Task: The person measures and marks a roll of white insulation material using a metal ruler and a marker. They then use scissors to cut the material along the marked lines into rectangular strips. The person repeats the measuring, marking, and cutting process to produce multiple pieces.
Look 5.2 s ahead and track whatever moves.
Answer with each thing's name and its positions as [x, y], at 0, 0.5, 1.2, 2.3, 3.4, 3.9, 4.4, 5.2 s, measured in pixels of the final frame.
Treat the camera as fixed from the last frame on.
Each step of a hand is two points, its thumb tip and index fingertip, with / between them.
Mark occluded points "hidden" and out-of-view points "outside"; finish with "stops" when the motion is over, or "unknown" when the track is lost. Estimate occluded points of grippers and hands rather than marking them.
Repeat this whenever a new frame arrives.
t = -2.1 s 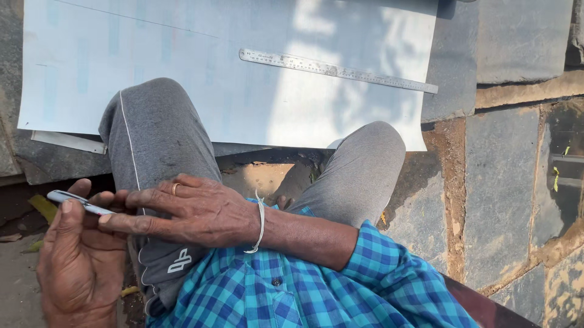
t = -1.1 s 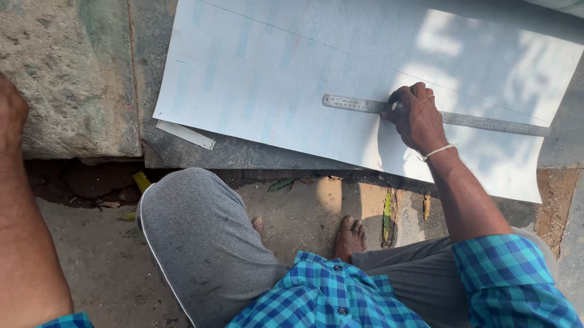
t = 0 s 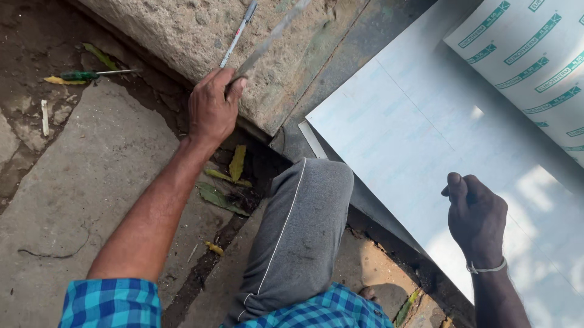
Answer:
metal ruler: [276, 32] [266, 46] [254, 62] stops
roll of white insulation paper with green print: [474, 118] [474, 118] [474, 118] [474, 118] hidden [409, 138] [422, 164] [439, 200]
right hand: [456, 175]/[448, 190] [410, 204]/[436, 168] [406, 197]/[441, 162] unknown

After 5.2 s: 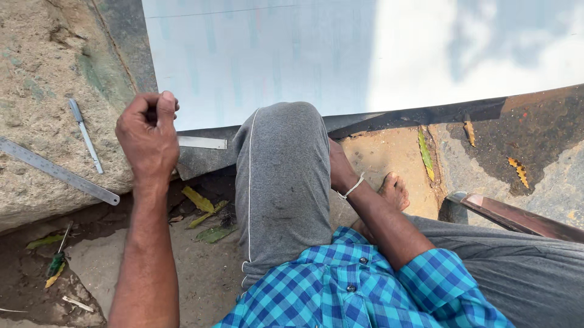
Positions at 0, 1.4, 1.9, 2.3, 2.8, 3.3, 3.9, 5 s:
roll of white insulation paper with green print: [347, 50] [347, 50] outside outside outside outside outside [302, 31]
metal scissors: hidden [388, 117] [336, 136] [383, 133] [422, 123] [428, 127] [534, 66] [395, 146]
left hand: [171, 96]/[171, 109] [197, 60]/[165, 35] outside outside outside outside [228, 31]/[214, 32] [383, 109]/[378, 107]
right hand: [305, 155]/[308, 145] [387, 78]/[374, 87] [318, 102]/[311, 117] [370, 99]/[364, 107] [417, 84]/[422, 95] [413, 91]/[416, 98] [517, 29]/[529, 25] [375, 162]/[378, 141]

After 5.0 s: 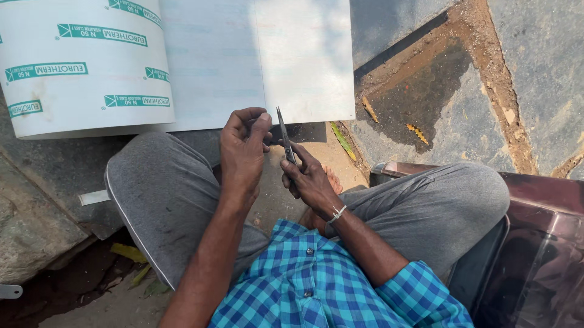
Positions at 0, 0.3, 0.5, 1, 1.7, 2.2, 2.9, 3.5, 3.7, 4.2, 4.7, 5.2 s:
roll of white insulation paper with green print: [173, 59] [180, 74] [186, 79] [200, 77] [186, 90] [186, 95] [191, 95] [193, 91] [192, 91] [191, 89] [186, 87] [181, 81]
metal scissors: [287, 146] [279, 152] [269, 166] [269, 148] [268, 142] [266, 143] [265, 143] [265, 135] [265, 136] [262, 124] [263, 124] [260, 110]
left hand: [264, 117]/[262, 115] [252, 130]/[251, 126] [255, 134]/[251, 130] [253, 128]/[250, 128] [246, 120]/[249, 123] [247, 121]/[250, 124] [246, 120]/[250, 124] [243, 118]/[248, 125] [243, 118]/[249, 123] [242, 118]/[249, 125] [241, 118]/[249, 126] [241, 117]/[246, 133]
right hand: [281, 164]/[281, 144] [272, 186]/[273, 160] [260, 200]/[264, 176] [265, 181]/[264, 155] [267, 175]/[265, 151] [263, 175]/[263, 151] [262, 174]/[261, 151] [263, 167]/[262, 145] [263, 167]/[261, 146] [259, 157]/[268, 124] [259, 156]/[267, 124] [257, 141]/[265, 114]

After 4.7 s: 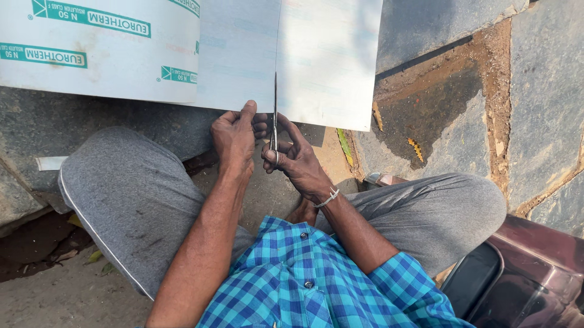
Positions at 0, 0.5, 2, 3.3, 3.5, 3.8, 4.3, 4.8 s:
roll of white insulation paper with green print: [196, 55] [192, 47] [177, 28] [177, 10] [168, 10] [164, 9] outside outside
metal scissors: [276, 118] [275, 102] [277, 63] [274, 31] [274, 32] [274, 35] [278, 17] [280, 0]
left hand: [251, 104]/[257, 115] [251, 104]/[252, 122] [250, 97]/[253, 115] [242, 102]/[242, 121] [243, 103]/[242, 123] [242, 104]/[243, 124] stops
right hand: [266, 155]/[277, 117] [268, 137]/[278, 106] [268, 103]/[275, 68] [264, 71]/[274, 39] [264, 72]/[274, 41] [263, 75]/[273, 42] [268, 58]/[277, 27] [270, 42]/[281, 14]

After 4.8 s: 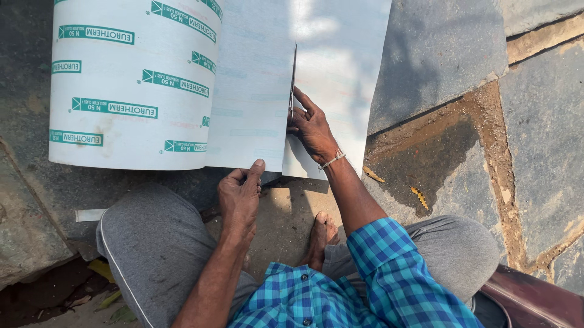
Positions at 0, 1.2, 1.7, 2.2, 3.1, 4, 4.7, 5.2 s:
roll of white insulation paper with green print: [208, 87] [218, 70] [219, 66] [219, 65] outside [202, 52] [194, 60] [193, 62]
metal scissors: [293, 82] [303, 64] [301, 63] [303, 60] [294, 46] [308, 37] [307, 31] [309, 20]
left hand: [262, 165]/[263, 181] [269, 169]/[271, 187] [266, 172]/[267, 191] [265, 176]/[267, 194] [252, 95]/[243, 93] [235, 32]/[218, 21] [235, 36]/[216, 21] [235, 38]/[215, 19]
right hand: [284, 115]/[294, 90] [296, 90]/[302, 70] [295, 89]/[302, 69] [294, 85]/[302, 65] [287, 72]/[292, 54] [298, 60]/[305, 51] [293, 56]/[307, 48] [298, 45]/[309, 39]

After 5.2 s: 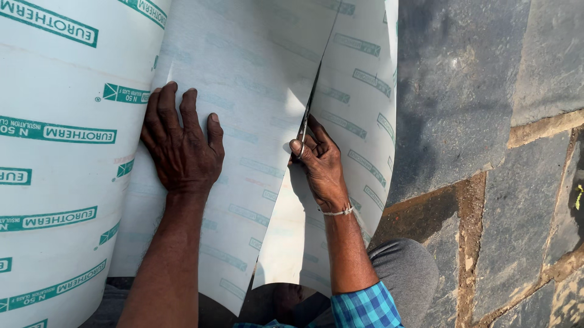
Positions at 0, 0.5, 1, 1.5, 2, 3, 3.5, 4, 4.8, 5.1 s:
roll of white insulation paper with green print: [151, 146] [147, 145] [146, 142] [148, 139] [146, 134] [154, 129] [147, 128] [153, 125] [155, 110] [154, 110]
metal scissors: [308, 109] [307, 99] [309, 87] [315, 71] [317, 53] [332, 16] [331, 2] outside outside outside
right hand: [289, 146]/[305, 121] [288, 134]/[303, 108] [289, 122]/[306, 97] [293, 106]/[311, 82] [298, 84]/[315, 62] [312, 50]/[327, 34] [311, 36]/[327, 19] [313, 29]/[330, 10] outside outside

